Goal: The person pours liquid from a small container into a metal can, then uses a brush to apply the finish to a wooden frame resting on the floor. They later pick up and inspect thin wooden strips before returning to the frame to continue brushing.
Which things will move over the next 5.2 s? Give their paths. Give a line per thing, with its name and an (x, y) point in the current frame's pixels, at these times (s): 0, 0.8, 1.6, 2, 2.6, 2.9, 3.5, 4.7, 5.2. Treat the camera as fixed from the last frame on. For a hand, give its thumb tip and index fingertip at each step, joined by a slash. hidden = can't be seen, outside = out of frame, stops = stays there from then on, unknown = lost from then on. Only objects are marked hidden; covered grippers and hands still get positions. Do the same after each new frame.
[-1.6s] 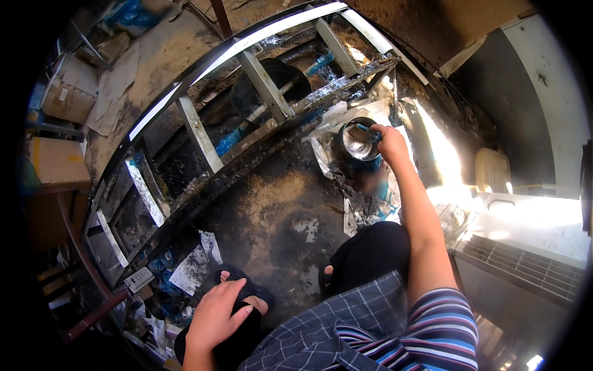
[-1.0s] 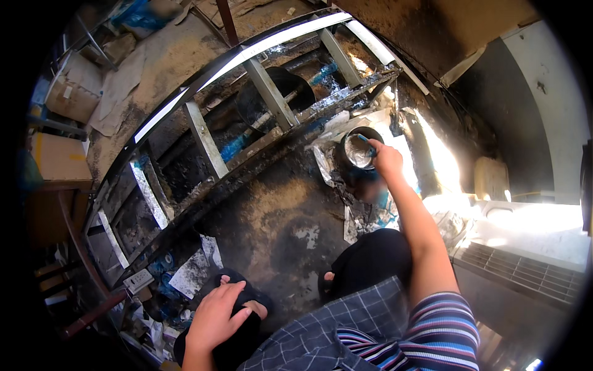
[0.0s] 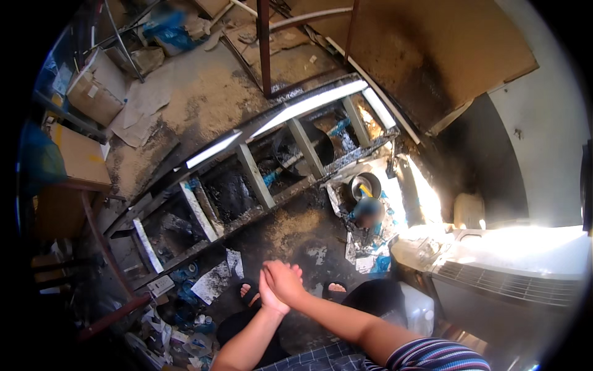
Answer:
left hand: (263, 270)/(287, 264) outside outside outside outside outside outside unknown
right hand: (267, 274)/(267, 268) outside unknown

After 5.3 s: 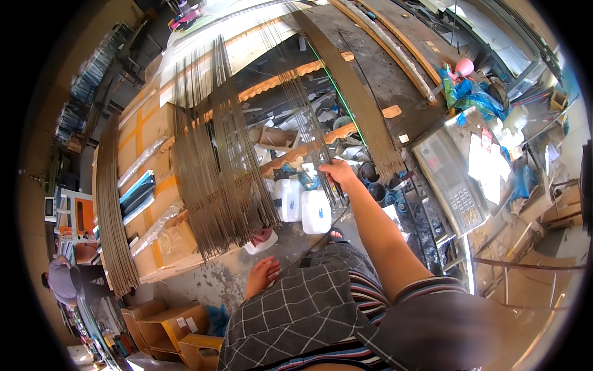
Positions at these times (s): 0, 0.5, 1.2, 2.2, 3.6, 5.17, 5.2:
bundle of thin brown strips: (309, 111) (301, 122) (404, 259) outside (411, 362) (464, 301) (463, 297)
left hand: (268, 262)/(273, 257) (260, 244)/(266, 241) (451, 214)/(450, 234) (430, 356)/(428, 362) (389, 325)/(390, 329) (440, 280)/(440, 276) (439, 275)/(439, 272)
right hand: (320, 166)/(323, 170) (313, 180)/(313, 192) (373, 312)/(372, 310) outside outside (452, 334)/(449, 338) (451, 330)/(448, 335)

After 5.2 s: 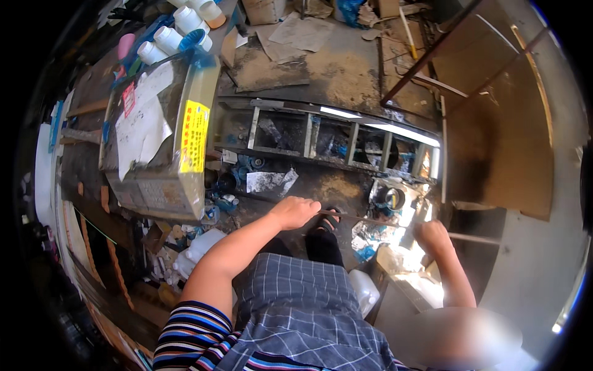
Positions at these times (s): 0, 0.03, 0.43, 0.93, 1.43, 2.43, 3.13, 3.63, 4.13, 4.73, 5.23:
bundle of thin brown strips: (357, 218) (353, 214) (337, 156) (351, 145) (346, 138) (319, 134) (319, 134) (317, 134) (318, 135) (353, 139) (352, 135)
left hand: (316, 213)/(313, 209) (314, 206)/(311, 202) (302, 147)/(300, 146) (274, 135)/(275, 133) (280, 130)/(279, 129) (270, 136)/(270, 124) (254, 142)/(248, 140) (271, 138)/(268, 118) (271, 139)/(269, 120) (258, 134)/(262, 119) (253, 133)/(259, 118)
right hand: (419, 232)/(423, 237) (414, 228)/(418, 232) (372, 166)/(380, 170) (351, 146)/(359, 148) (342, 148)/(347, 148) (340, 149)/(344, 139) unknown

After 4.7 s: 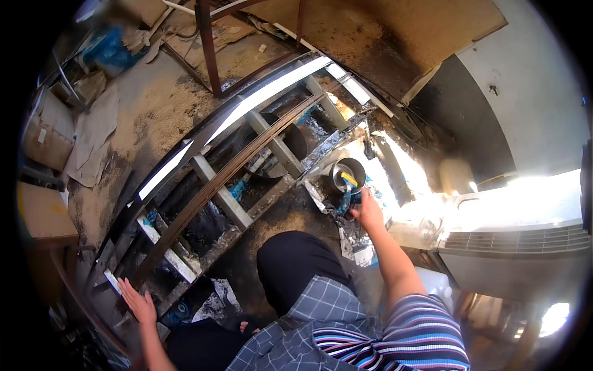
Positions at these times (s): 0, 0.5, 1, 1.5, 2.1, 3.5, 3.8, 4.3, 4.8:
paintbrush with blue handle and yellow band: (347, 188) (350, 178) (345, 174) (354, 173) (362, 171) (298, 206) (147, 270) (139, 270) (256, 143)
bundle of thin brown strips: (227, 173) (223, 170) (220, 173) (219, 176) hidden (179, 231) (186, 225) (195, 218) (204, 211)
right hand: (353, 213)/(361, 190) (358, 181)/(361, 176) (352, 177)/(355, 172) (354, 175)/(357, 169) (367, 172)/(370, 164) (352, 196)/(349, 183) (164, 247)/(164, 244) (145, 250)/(152, 249) (287, 118)/(284, 120)

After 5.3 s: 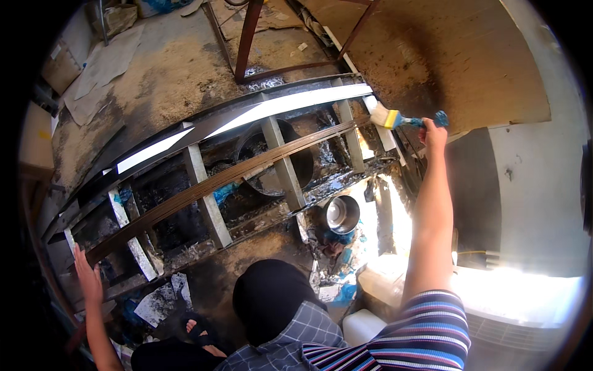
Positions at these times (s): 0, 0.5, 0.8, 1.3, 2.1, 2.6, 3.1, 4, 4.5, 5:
paintbrush with blue handle and yellow band: (404, 121) (362, 155) (134, 244) (107, 242) (385, 123) (364, 154) (98, 249) (357, 144) (417, 147) (109, 252)
bundle of thin brown strips: (215, 183) (158, 209) (152, 210) (146, 216) (215, 180) (163, 204) (157, 215) (207, 190) (183, 205) (150, 217)
left hand: (92, 267)/(82, 249) (100, 261)/(83, 240) (103, 258)/(87, 240) (96, 263)/(86, 239) (92, 272)/(82, 243) (96, 267)/(80, 241) (99, 266)/(88, 242) (89, 272)/(82, 244) (99, 273)/(84, 245) (96, 261)/(87, 242)
right hand: (426, 119)/(424, 125) (395, 167)/(390, 160) (148, 234)/(150, 225) (112, 229)/(117, 229) (411, 118)/(409, 128) (396, 162)/(391, 158) (104, 243)/(105, 237) (384, 140)/(379, 141) (435, 158)/(428, 159) (118, 246)/(118, 241)

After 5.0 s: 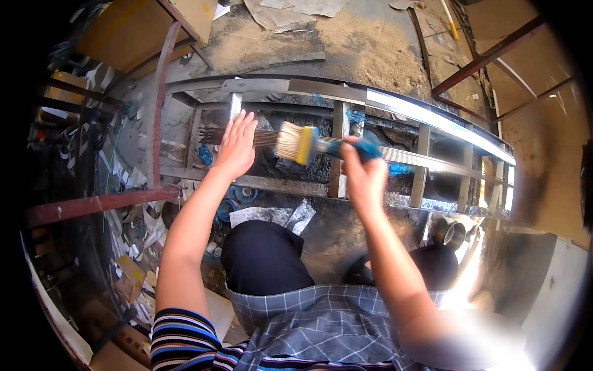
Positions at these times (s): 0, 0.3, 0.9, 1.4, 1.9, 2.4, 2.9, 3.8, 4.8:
paintbrush with blue handle and yellow band: (322, 147) (313, 142) (493, 186) (503, 246) (451, 236) (485, 251) (308, 146) (368, 158) (468, 185)
bundle of thin brown strips: (352, 147) (356, 149) (374, 155) (380, 156) (379, 150) (349, 150) (365, 154) (346, 155) (351, 152)
left hand: (246, 144)/(253, 122) (237, 145)/(245, 112) (227, 149)/(235, 114) (223, 147)/(234, 113) (226, 147)/(236, 122) (256, 146)/(251, 147) (258, 146)/(262, 137) (263, 149)/(264, 144) (266, 149)/(271, 147)
right hand: (348, 149)/(345, 145) (339, 140)/(338, 140) (508, 194)/(506, 192) (511, 258)/(504, 257) (452, 242)/(457, 238) (489, 268)/(490, 261) (337, 151)/(336, 149) (400, 166)/(397, 163) (489, 197)/(485, 193)

